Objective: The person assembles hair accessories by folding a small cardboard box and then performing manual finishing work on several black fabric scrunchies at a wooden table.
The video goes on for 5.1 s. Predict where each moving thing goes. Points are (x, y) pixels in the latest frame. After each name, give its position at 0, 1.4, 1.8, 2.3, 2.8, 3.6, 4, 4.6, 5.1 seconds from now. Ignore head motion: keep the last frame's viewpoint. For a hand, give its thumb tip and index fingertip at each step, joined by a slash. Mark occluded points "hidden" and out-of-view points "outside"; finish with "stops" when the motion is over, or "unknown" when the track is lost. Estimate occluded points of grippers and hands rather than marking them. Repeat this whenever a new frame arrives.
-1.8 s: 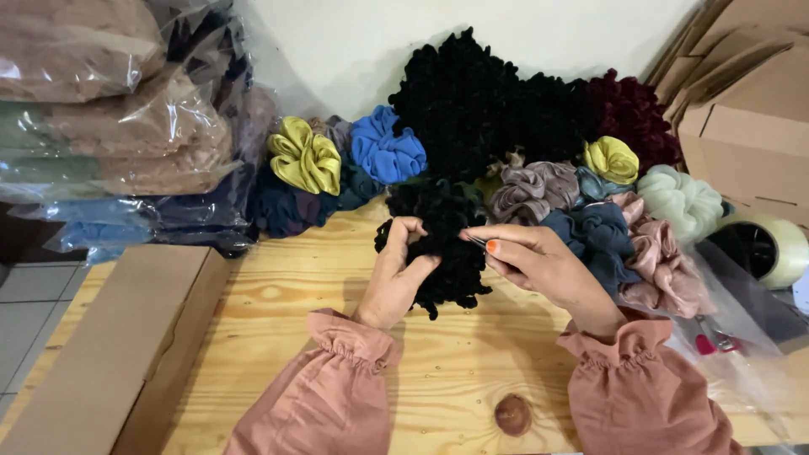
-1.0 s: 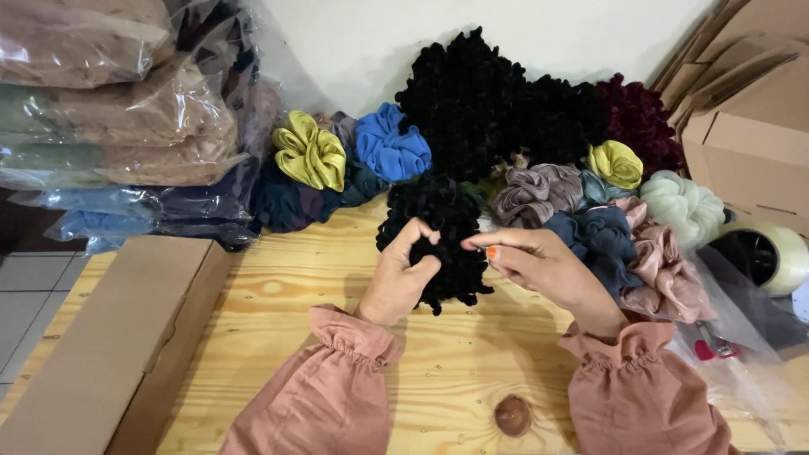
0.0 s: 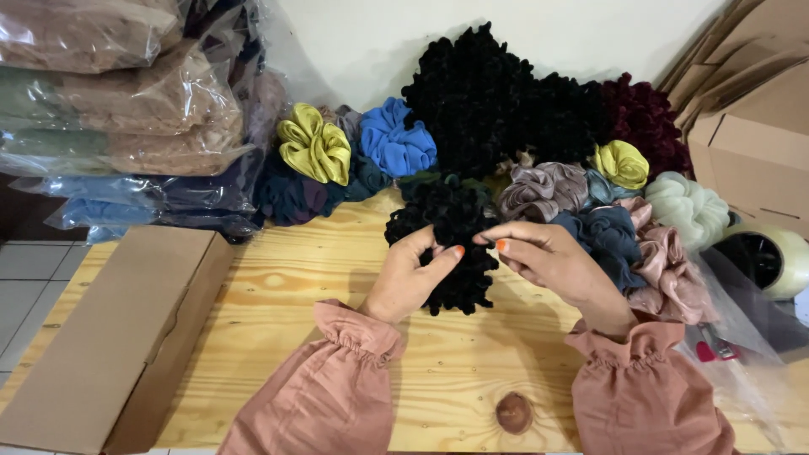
left hand: (457, 250)/(442, 262) (448, 243)/(428, 221) (451, 249)/(429, 226) (439, 252)/(453, 238) (450, 242)/(462, 255) (456, 263)/(460, 223) (457, 263)/(456, 252) (438, 250)/(439, 215) (449, 243)/(436, 244)
right hand: (504, 244)/(486, 230) (498, 245)/(480, 239) (489, 249)/(472, 246) (496, 252)/(483, 248) (498, 252)/(479, 243) (507, 242)/(484, 227) (506, 243)/(483, 232) (499, 250)/(477, 239) (512, 246)/(488, 231)

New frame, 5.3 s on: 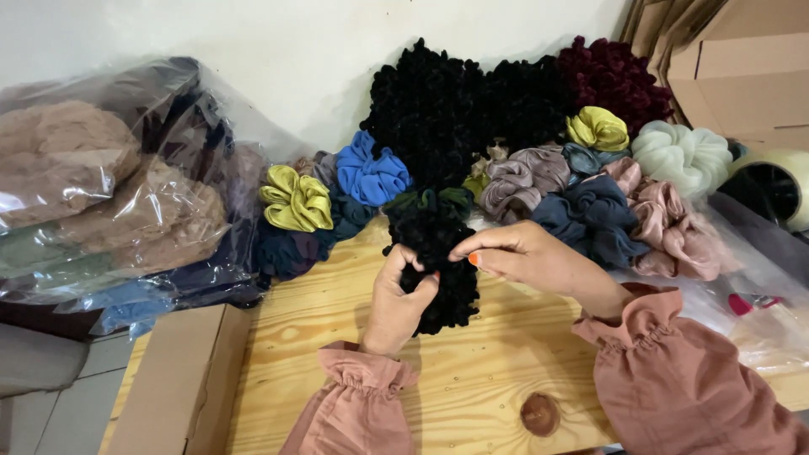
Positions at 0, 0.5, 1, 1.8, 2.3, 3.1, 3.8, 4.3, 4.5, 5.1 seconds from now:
small metal thread snips: (466, 257) (460, 266) (453, 274) (459, 259) (465, 254) (463, 260) stops
left hand: (431, 270)/(419, 267) (420, 273)/(405, 257) (428, 259)/(427, 237) (427, 275)/(411, 257) (415, 269)/(405, 223) (445, 274)/(425, 273) (409, 258)/(414, 238) (426, 263)/(413, 261) (415, 257)/(416, 259) (421, 254)/(420, 245)
right hand: (480, 256)/(457, 249) (467, 263)/(443, 255) (463, 271)/(444, 262) (468, 260)/(443, 248) (483, 255)/(453, 243) (479, 258)/(447, 249) (478, 259)/(449, 251) (473, 262)/(446, 255) (472, 261)/(446, 257) (466, 259)/(443, 250)

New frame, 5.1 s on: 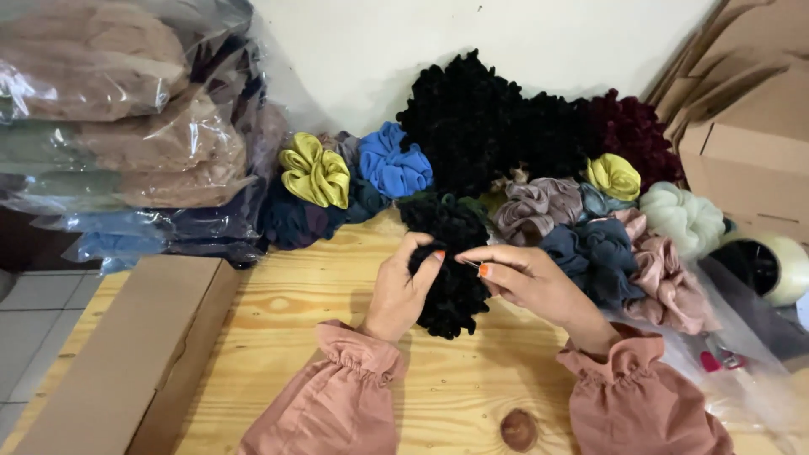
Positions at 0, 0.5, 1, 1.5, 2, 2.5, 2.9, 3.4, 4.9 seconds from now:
left hand: (439, 252)/(438, 244) (442, 249)/(441, 241) (441, 252)/(441, 250) (430, 268)/(433, 223) (436, 266)/(442, 259) (459, 277)/(442, 264) (451, 279)/(439, 224) (429, 274)/(437, 249) (438, 267)/(426, 260)
right hand: (484, 266)/(461, 253) (487, 268)/(463, 254) (485, 267)/(463, 256) (487, 263)/(467, 250) (497, 261)/(474, 247) (494, 263)/(473, 250) (499, 257)/(477, 243) (497, 267)/(478, 255) (491, 269)/(466, 262)

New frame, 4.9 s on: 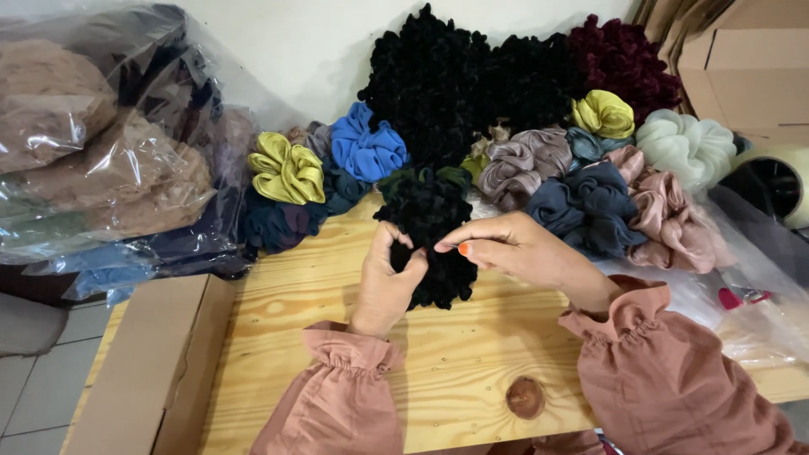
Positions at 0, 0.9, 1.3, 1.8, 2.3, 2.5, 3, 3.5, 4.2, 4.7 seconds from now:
black ruffled velvet scrunchie: (430, 254) (429, 255) (428, 253) (429, 257) (431, 256) (430, 256) (433, 261) (433, 263) (434, 263) (438, 268)
small metal thread snips: (456, 246) (456, 246) (455, 241) (455, 246) (454, 247) (458, 243) (465, 232) (457, 243) (464, 246) (462, 239)
left hand: (420, 249)/(406, 244) (425, 241)/(424, 223) (422, 242)/(417, 209) (408, 238)/(409, 243) (422, 251)/(401, 241) (423, 245)/(396, 201) (429, 248)/(411, 251) (426, 251)/(404, 258) (417, 253)/(413, 210) (429, 261)/(433, 244)
right hand: (466, 245)/(439, 242) (468, 247)/(440, 239) (463, 241)/(439, 231) (461, 246)/(436, 240) (462, 248)/(438, 240) (473, 244)/(447, 236) (473, 235)/(446, 226) (469, 246)/(447, 241) (476, 249)/(451, 243) (474, 240)/(451, 233)

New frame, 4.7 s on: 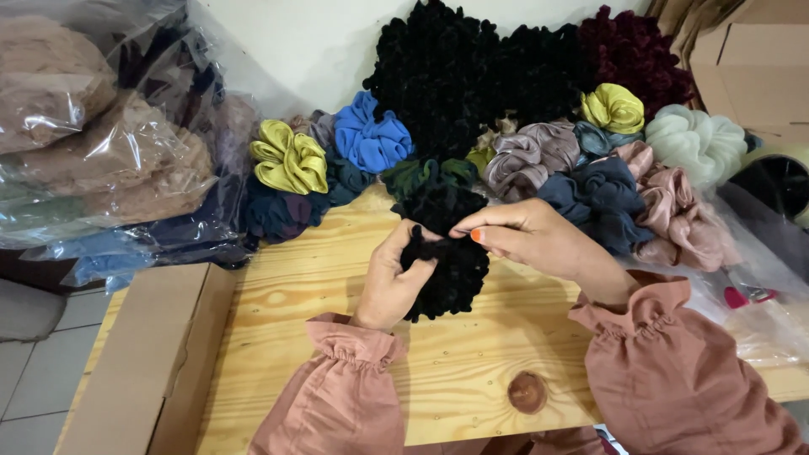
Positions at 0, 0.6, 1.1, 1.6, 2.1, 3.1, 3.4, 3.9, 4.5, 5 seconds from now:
black ruffled velvet scrunchie: (442, 262) (441, 257) (434, 232) (437, 251) (435, 254) (431, 256) (433, 253) (436, 247) stops
left hand: (433, 254)/(437, 237) (428, 241)/(409, 244) (420, 243)/(402, 210) (424, 246)/(424, 241) (432, 251)/(421, 237) (418, 255)/(427, 217) (431, 236)/(415, 233) (423, 249)/(409, 234) (426, 247)/(406, 242) (426, 249)/(425, 219)

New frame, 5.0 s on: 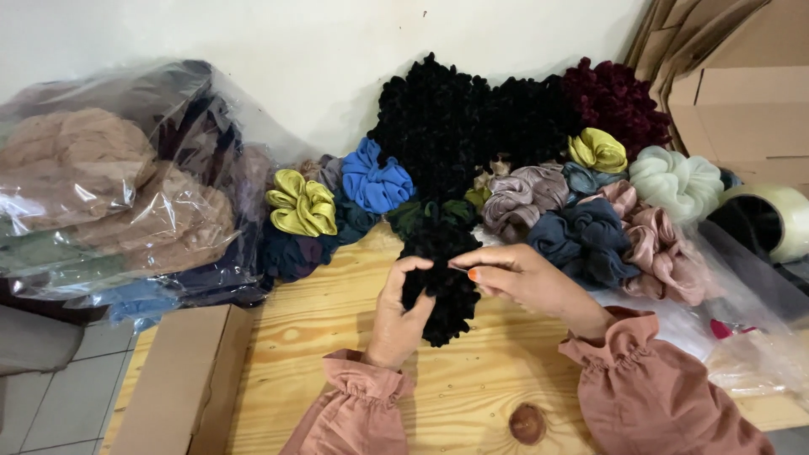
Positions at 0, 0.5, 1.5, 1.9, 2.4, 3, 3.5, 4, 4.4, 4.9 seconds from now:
left hand: (427, 289)/(425, 262) (431, 280)/(415, 289) (422, 290)/(425, 270) (444, 286)/(429, 289) (442, 291)/(429, 284) (421, 275)/(414, 288) (426, 287)/(407, 248) (429, 292)/(420, 280) (426, 285)/(407, 292) (428, 291)/(418, 260)
right hand: (475, 273)/(452, 260) (470, 288)/(449, 282) (465, 285)/(447, 280) (482, 280)/(459, 273) (467, 275)/(448, 269) (467, 275)/(447, 272) (466, 278)/(447, 274) (476, 268)/(455, 261) (476, 277)/(451, 273) (480, 273)/(458, 264)

